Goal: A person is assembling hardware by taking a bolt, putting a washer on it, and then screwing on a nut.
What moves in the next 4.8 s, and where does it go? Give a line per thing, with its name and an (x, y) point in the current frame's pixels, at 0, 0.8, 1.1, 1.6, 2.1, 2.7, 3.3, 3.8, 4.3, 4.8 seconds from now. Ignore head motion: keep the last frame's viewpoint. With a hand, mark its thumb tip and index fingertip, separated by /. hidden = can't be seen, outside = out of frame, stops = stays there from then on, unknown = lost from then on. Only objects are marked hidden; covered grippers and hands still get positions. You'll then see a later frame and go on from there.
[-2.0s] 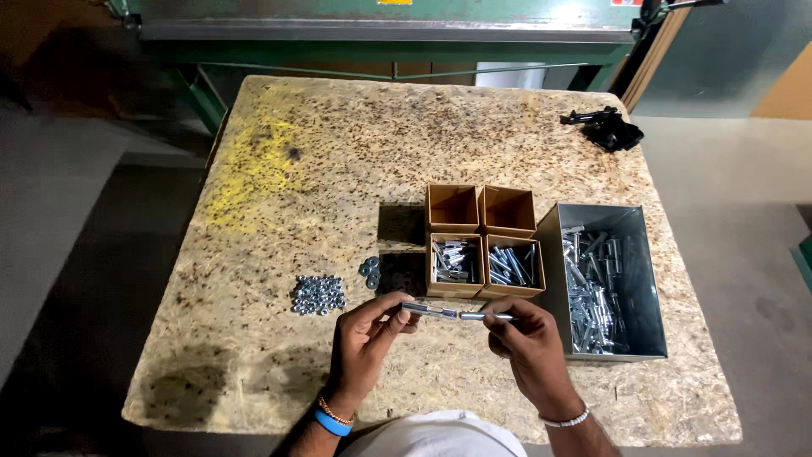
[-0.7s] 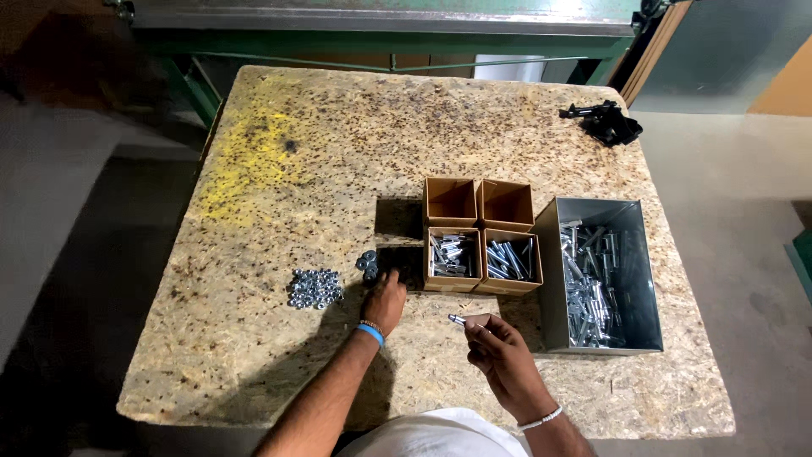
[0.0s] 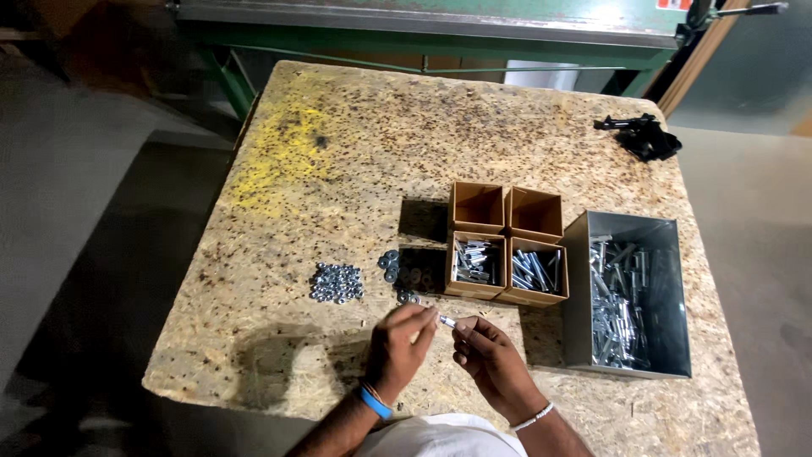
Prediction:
flat metal washer: (434, 315) (439, 318) (448, 317) (448, 320) (447, 323) stops
steel hex nut: hidden hidden (355, 277) (365, 280) (442, 320) (441, 327) stops
left hand: (434, 320)/(434, 311) (353, 302)/(360, 285) (350, 296)/(356, 298) (362, 298)/(369, 287) (449, 326)/(448, 314) (445, 334)/(444, 320) (446, 346)/(445, 306) (442, 339)/(445, 308) (425, 331)/(443, 315) (429, 330)/(444, 322)

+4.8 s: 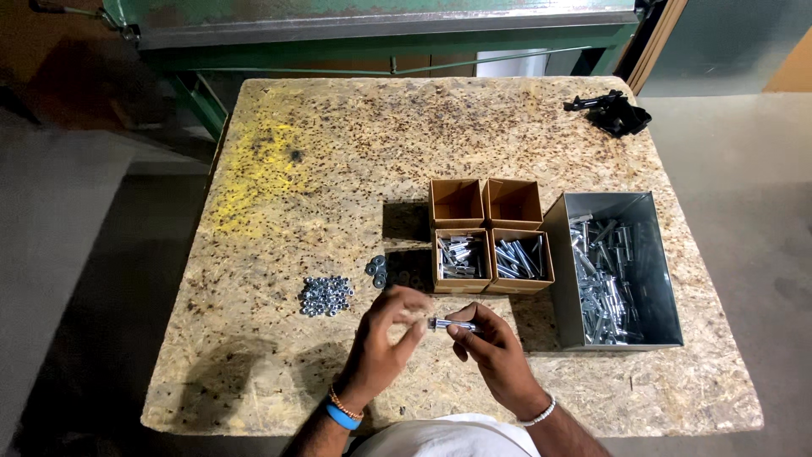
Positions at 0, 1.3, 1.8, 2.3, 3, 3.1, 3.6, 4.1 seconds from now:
steel bolt: hidden hidden hidden (523, 281) (493, 306) (481, 309) (442, 341) (460, 329)
metal anchor sleeve: hidden hidden hidden hidden (446, 305) (447, 309) (439, 340) (460, 329)
left hand: (418, 329)/(431, 319) (429, 315)/(427, 326) (434, 301)/(432, 306) (455, 265)/(458, 267) (451, 309)/(461, 295) (446, 317)/(455, 302) (422, 361)/(431, 318) (397, 304)/(389, 300)
right hand: (452, 328)/(451, 324) (535, 270)/(544, 260) (530, 259)/(533, 258) (543, 294)/(540, 281) (497, 302)/(502, 310) (481, 307)/(485, 315) (445, 342)/(443, 347) (465, 326)/(470, 333)

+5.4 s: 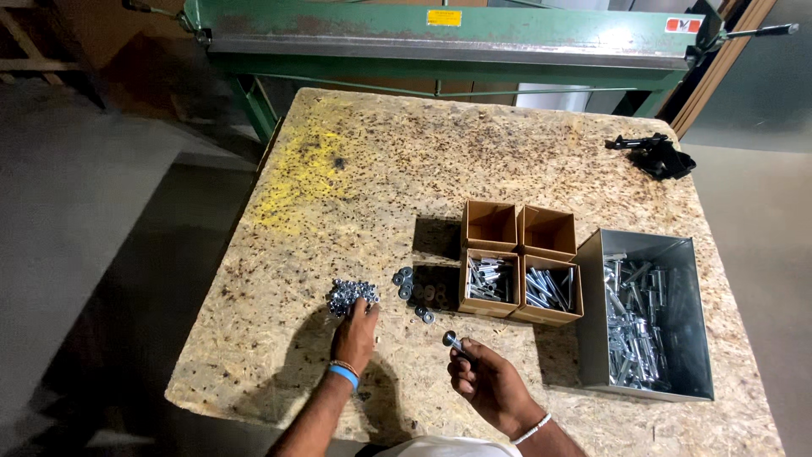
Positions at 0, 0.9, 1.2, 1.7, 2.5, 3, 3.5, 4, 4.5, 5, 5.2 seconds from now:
steel bolt: (463, 350) (470, 347) (468, 348) (468, 347) (471, 361) (476, 366) (477, 364) (476, 359) (475, 355) stops
metal anchor sleeve: (463, 350) (470, 347) (468, 348) (465, 345) (467, 361) (471, 365) (473, 364) (474, 359) (471, 354) stops
flat metal washer: (449, 338) (457, 337) (453, 338) (450, 342) (449, 357) (451, 362) (454, 359) (455, 356) (452, 350) stops
steel hex nut: hidden hidden (367, 289) (445, 338) (444, 357) (446, 361) (451, 360) (449, 356) (448, 348) stops
left hand: (360, 333)/(375, 298) (368, 314)/(368, 320) (357, 313)/(370, 310) (450, 347)/(452, 332) (450, 366)/(449, 350) (451, 369)/(445, 359) (453, 366)/(458, 352) (455, 369)/(460, 351) (448, 350)/(448, 345) (440, 341)/(441, 342) (432, 353)/(445, 341)
right hand: (464, 346)/(462, 357) (472, 344)/(470, 352) (469, 345)/(472, 354) (471, 345)/(472, 354) (472, 364)/(476, 371) (473, 370)/(479, 378) (476, 367)/(481, 373) (475, 364)/(478, 368) (476, 359)/(474, 363) stops

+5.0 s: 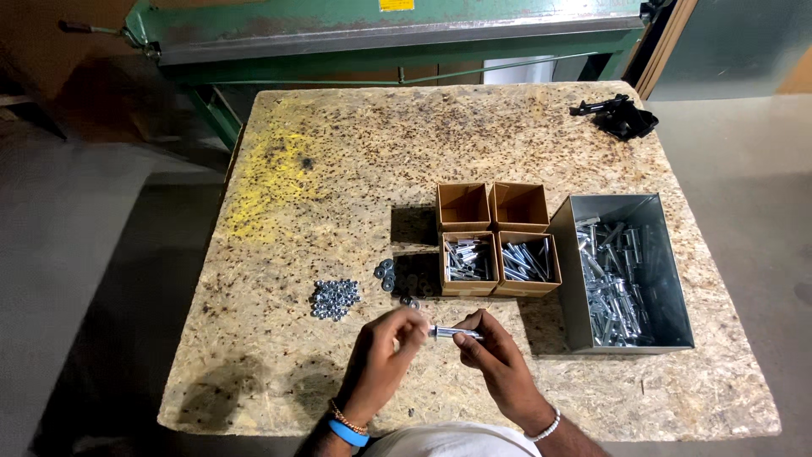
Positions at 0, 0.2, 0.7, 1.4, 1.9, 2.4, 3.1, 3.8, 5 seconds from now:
steel bolt: (457, 333) (458, 332) (472, 339) (634, 310) hidden hidden hidden hidden hidden
metal anchor sleeve: (453, 333) (456, 332) (468, 339) (634, 310) hidden hidden hidden hidden hidden
steel hex nut: (430, 331) (434, 330) (447, 335) hidden hidden hidden hidden hidden hidden
steel bolt: hidden hidden hidden hidden hidden hidden (543, 242) (522, 309) (454, 356)
metal anchor sleeve: hidden hidden hidden hidden hidden hidden hidden (469, 253) (443, 357)
left hand: (421, 325)/(423, 327) (415, 338)/(426, 325) (448, 335)/(439, 344) (452, 333)/(456, 320) (424, 324)/(428, 322) (412, 322)/(413, 327) (426, 291)/(426, 295) (462, 262)/(461, 260) (446, 361)/(446, 342)
right hand: (457, 336)/(461, 340) (459, 336)/(463, 340) (472, 339)/(479, 349) (623, 306)/(630, 302) (547, 264)/(564, 256) (541, 255)/(558, 248) (538, 262)/(545, 257) (528, 310)/(522, 310) (451, 354)/(445, 356)

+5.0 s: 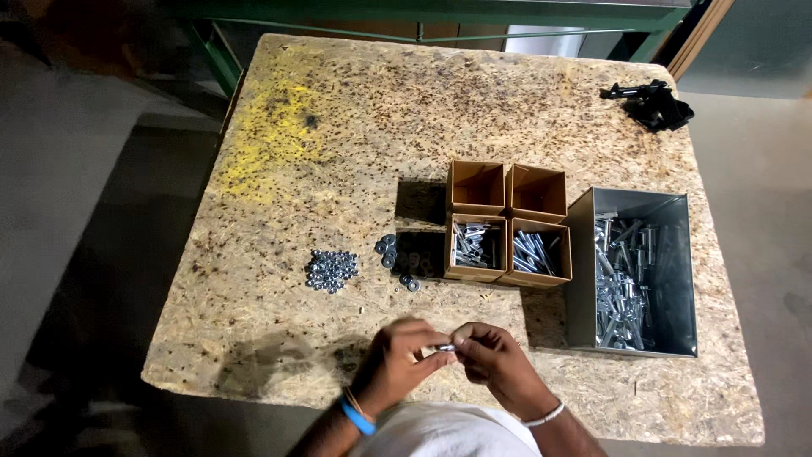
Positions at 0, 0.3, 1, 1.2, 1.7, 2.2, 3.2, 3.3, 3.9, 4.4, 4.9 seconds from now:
steel bolt: (457, 347) (478, 320) (464, 318) (456, 320) (451, 324) (457, 321) (460, 323) (460, 323) (458, 321) (457, 322) (475, 330)
metal anchor sleeve: (445, 348) (478, 320) (464, 318) (456, 320) (451, 324) (457, 321) (459, 323) (459, 323) (457, 321) (454, 322) (473, 329)
flat metal washer: hidden hidden (439, 302) (442, 311) (437, 315) (443, 315) (443, 323) (442, 323) (439, 320) (436, 320) (455, 327)
steel hex nut: hidden hidden hidden hidden hidden (396, 297) (439, 323) (438, 322) (435, 319) (431, 321) (451, 327)
left hand: (448, 352)/(451, 333) (404, 290)/(407, 281) (437, 309)/(439, 303) (437, 320)/(440, 307) (345, 286)/(344, 282) (397, 298)/(395, 291) (437, 327)/(446, 319) (441, 330)/(445, 321) (426, 331)/(438, 321) (436, 322)/(434, 326) (453, 329)/(453, 333)
right hand: (454, 344)/(447, 345) (476, 321)/(477, 324) (462, 318)/(464, 323) (452, 317)/(455, 323) (450, 323)/(452, 325) (453, 322)/(457, 326) (455, 323)/(458, 326) (455, 324)/(458, 326) (451, 324)/(452, 324) (447, 328)/(454, 325) (466, 331)/(474, 336)

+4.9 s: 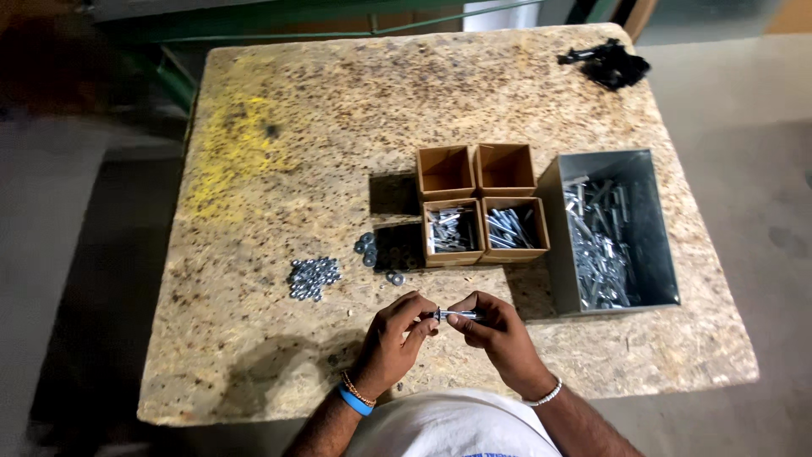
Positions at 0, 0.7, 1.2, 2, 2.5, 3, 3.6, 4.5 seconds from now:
steel bolt: (458, 314) (611, 264) hidden hidden hidden hidden hidden hidden
metal anchor sleeve: (455, 314) (611, 264) hidden hidden hidden hidden hidden hidden
flat metal washer: (438, 314) (614, 270) hidden hidden hidden hidden hidden hidden
steel bolt: hidden hidden hidden (505, 255) (511, 273) (463, 287) (453, 312) (444, 309)
metal anchor sleeve: hidden hidden hidden hidden (443, 221) (414, 286) (453, 312) (444, 309)
left hand: (434, 317)/(434, 320) (418, 307)/(420, 291) (402, 308)/(409, 299) (441, 242)/(431, 239) (436, 227)/(432, 229) (399, 295)/(398, 280) (398, 302)/(401, 289) (420, 304)/(421, 298)
right hand: (449, 316)/(458, 320) (598, 261)/(609, 253) (522, 231)/(527, 224) (511, 262)/(516, 252) (519, 279)/(515, 283) (468, 289)/(463, 287) (454, 314)/(448, 317) (446, 303)/(443, 308)

